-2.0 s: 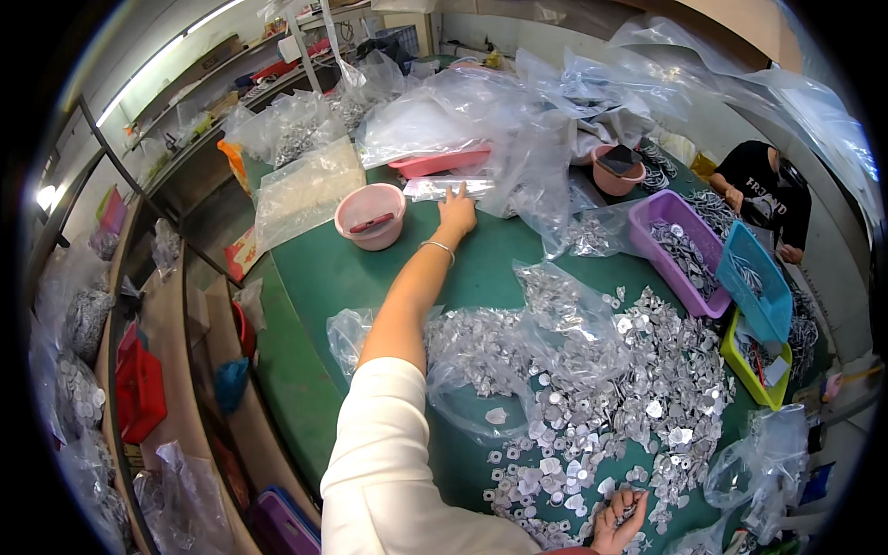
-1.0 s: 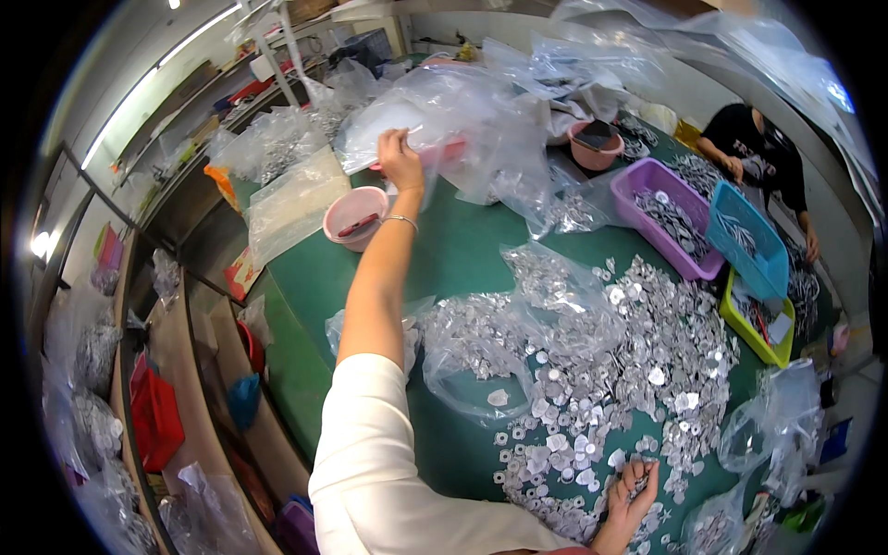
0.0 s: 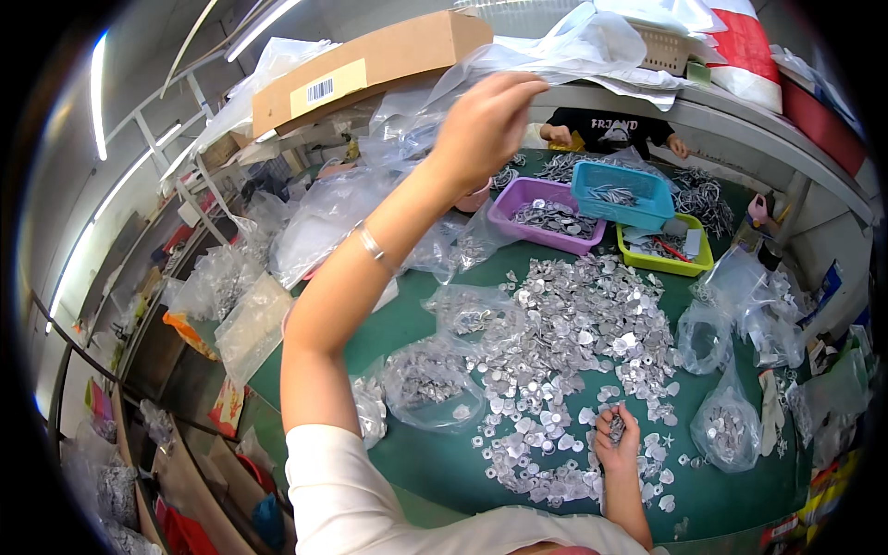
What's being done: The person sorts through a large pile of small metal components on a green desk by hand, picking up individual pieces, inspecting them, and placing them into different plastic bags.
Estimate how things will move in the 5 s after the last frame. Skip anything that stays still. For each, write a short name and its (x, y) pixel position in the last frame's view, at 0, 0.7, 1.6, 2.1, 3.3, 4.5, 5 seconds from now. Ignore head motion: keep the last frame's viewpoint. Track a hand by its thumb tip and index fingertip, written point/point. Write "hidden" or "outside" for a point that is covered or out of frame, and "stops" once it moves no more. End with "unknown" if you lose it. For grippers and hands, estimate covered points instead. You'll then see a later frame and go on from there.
large clear plastic bag: (534, 58) (511, 42) (430, 54) (582, 362) (570, 433) (571, 400) (592, 325)
handful of small metal pieces: (616, 429) (607, 428) (597, 428) (592, 449) (626, 471) hidden (648, 453)
left hand: (527, 103)/(544, 90) (551, 34)/(526, 45) outside (541, 455)/(533, 456) (528, 409)/(553, 409) (512, 417)/(518, 417) (611, 410)/(601, 398)
right hand: (623, 405)/(616, 411) (611, 404)/(605, 410) (603, 402)/(596, 407) (595, 418)/(575, 424) (632, 440)/(626, 426) (631, 425)/(630, 422) (634, 422)/(624, 396)

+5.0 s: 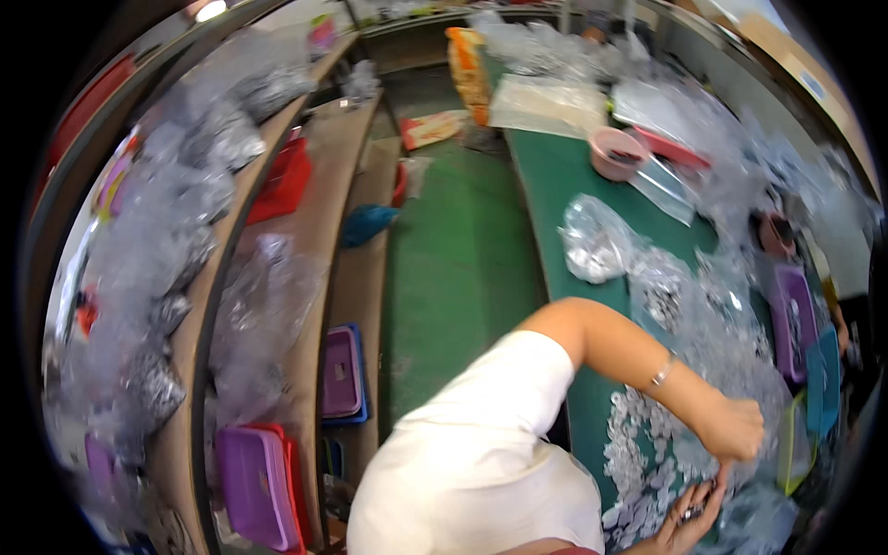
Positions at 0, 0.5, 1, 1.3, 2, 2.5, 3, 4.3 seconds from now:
large clear plastic bag: (735, 402) (701, 399) (708, 436) (699, 467) (709, 479) (754, 480) (718, 472) (753, 463)
handful of small metal pieces: (691, 513) (664, 512) (650, 520) (656, 519) hidden hidden hidden hidden
left hand: (719, 460)/(726, 446) (661, 482)/(675, 460) (661, 492)/(666, 474) (656, 512)/(660, 507) (669, 549)/(677, 515) (787, 438)/(768, 430) (676, 487)/(710, 478) (789, 427)/(784, 433)
right hand: (722, 484)/(725, 464) (686, 490)/(691, 469) (676, 496)/(676, 486) (677, 505)/(674, 491) (733, 445)/(725, 423) (749, 505)/(770, 509) (727, 513)/(719, 510) (741, 502)/(737, 499)

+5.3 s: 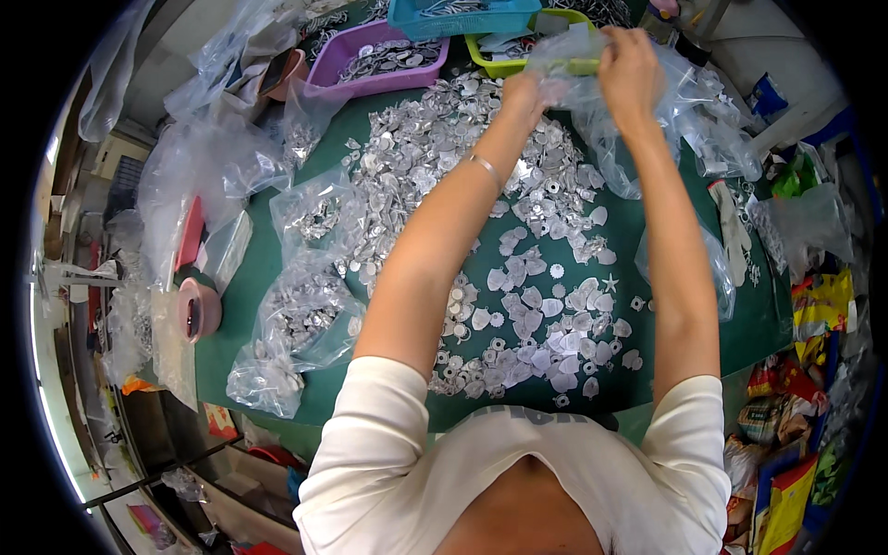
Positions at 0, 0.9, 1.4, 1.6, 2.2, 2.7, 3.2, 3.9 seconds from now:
large clear plastic bag: (572, 69) (536, 87) stops
handful of small metal pieces: hidden hidden hidden hidden hidden (448, 317) (484, 312) (432, 333)
handful of small metal pieces: hidden hidden hidden hidden hidden hidden (579, 284) (578, 315)
left hand: (540, 72)/(548, 69) (517, 191)/(508, 155) (503, 306)/(510, 276) (478, 325)/(487, 309) (487, 279)/(497, 260) (449, 317)/(454, 290) (491, 310)/(486, 296) (418, 306)/(439, 308)
right hand: (607, 43)/(602, 30) (524, 179)/(547, 155) (512, 285)/(506, 259) (508, 326)/(496, 307) (534, 254)/(537, 240) (560, 292)/(548, 284) (591, 275)/(580, 273) (569, 296)/(556, 294)

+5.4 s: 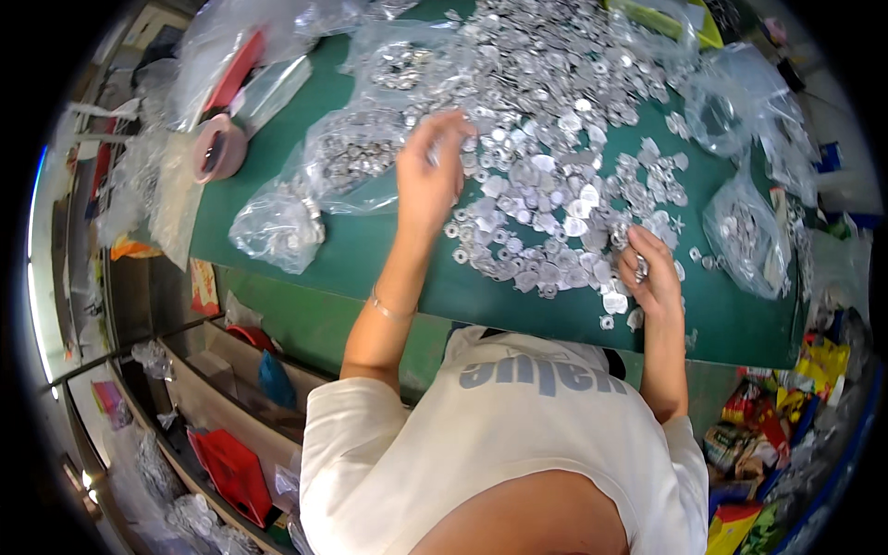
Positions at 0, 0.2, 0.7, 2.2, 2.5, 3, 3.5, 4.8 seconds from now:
handful of small metal pieces: (638, 265) (616, 274) (628, 271) (603, 191) (630, 197) (633, 201) (636, 205) hidden
handful of small metal pieces: hidden hidden hidden hidden (547, 184) (567, 179) (549, 212) hidden
left hand: (464, 138)/(464, 117) (571, 255)/(574, 243) (489, 122)/(500, 115) (562, 179)/(565, 165) (554, 189)/(544, 174) (570, 185)/(568, 169) (545, 180)/(563, 181) (533, 194)/(533, 151)
right hand: (628, 232)/(625, 237) (606, 239)/(601, 247) (625, 234)/(608, 231) (578, 190)/(586, 185) (621, 183)/(615, 182) (596, 192)/(600, 177) (650, 188)/(637, 174) (581, 207)/(594, 170)

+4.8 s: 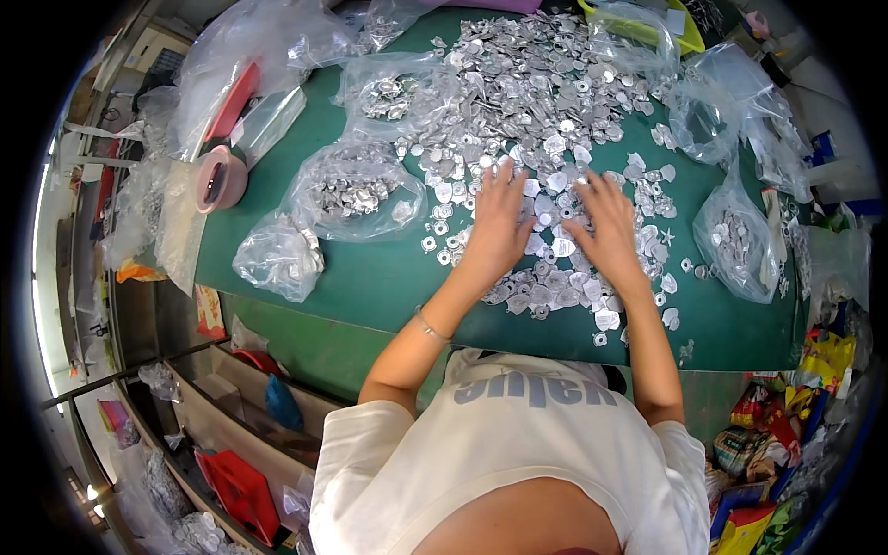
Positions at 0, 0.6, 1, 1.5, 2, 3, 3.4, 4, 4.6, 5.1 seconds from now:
handful of small metal pieces: hidden hidden hidden hidden hidden (512, 192) (535, 190) (520, 181) (526, 173) (560, 241)
left hand: (522, 218)/(518, 175) (557, 226)/(554, 187) (523, 299)/(545, 278) (564, 249)/(575, 234) (573, 265)/(577, 239) (521, 191)/(516, 181) (550, 194)/(540, 175) (529, 155)/(537, 164) (523, 159)/(538, 153) (574, 249)/(582, 233)
right hand: (570, 227)/(580, 189) (598, 231)/(614, 198) (602, 298)/(600, 274) (611, 246)/(620, 237) (612, 247)/(609, 229) (602, 210)/(603, 200) (597, 230)/(602, 219) (643, 180)/(653, 177) (668, 222)/(661, 225) (663, 262)/(659, 238)

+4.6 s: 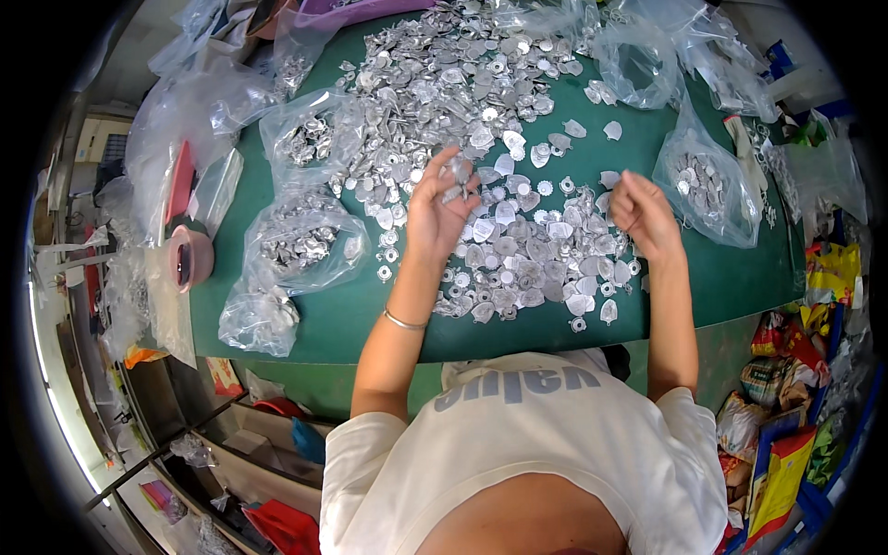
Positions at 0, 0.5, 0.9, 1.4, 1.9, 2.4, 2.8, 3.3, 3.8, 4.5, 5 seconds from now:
open plastic bag of metal parts: (308, 139) (308, 139) (308, 139) (308, 139) (308, 139) (308, 139) (308, 139) (308, 139) (308, 139) (318, 140) (333, 127)
handful of small metal pieces: (457, 178) (512, 235) (528, 249) (532, 297) (530, 294) (497, 272) (332, 156) (340, 186) hidden hidden hidden
left hand: (450, 165)/(464, 153) (528, 240)/(533, 220) (539, 235)/(550, 224) (538, 259)/(563, 267) (522, 262)/(549, 271) (480, 239)/(512, 236) (314, 149)/(324, 138) (309, 165)/(329, 156) (287, 272)/(270, 272) (324, 155)/(322, 153) (341, 102)/(334, 103)
right hand: (623, 184)/(616, 189) (623, 231)/(614, 206) (577, 245)/(584, 229) (580, 238)/(574, 229) (543, 241)/(533, 227) (511, 246)/(510, 236) (537, 244)/(532, 239) (536, 238)/(532, 234) (520, 249)/(514, 244) stops

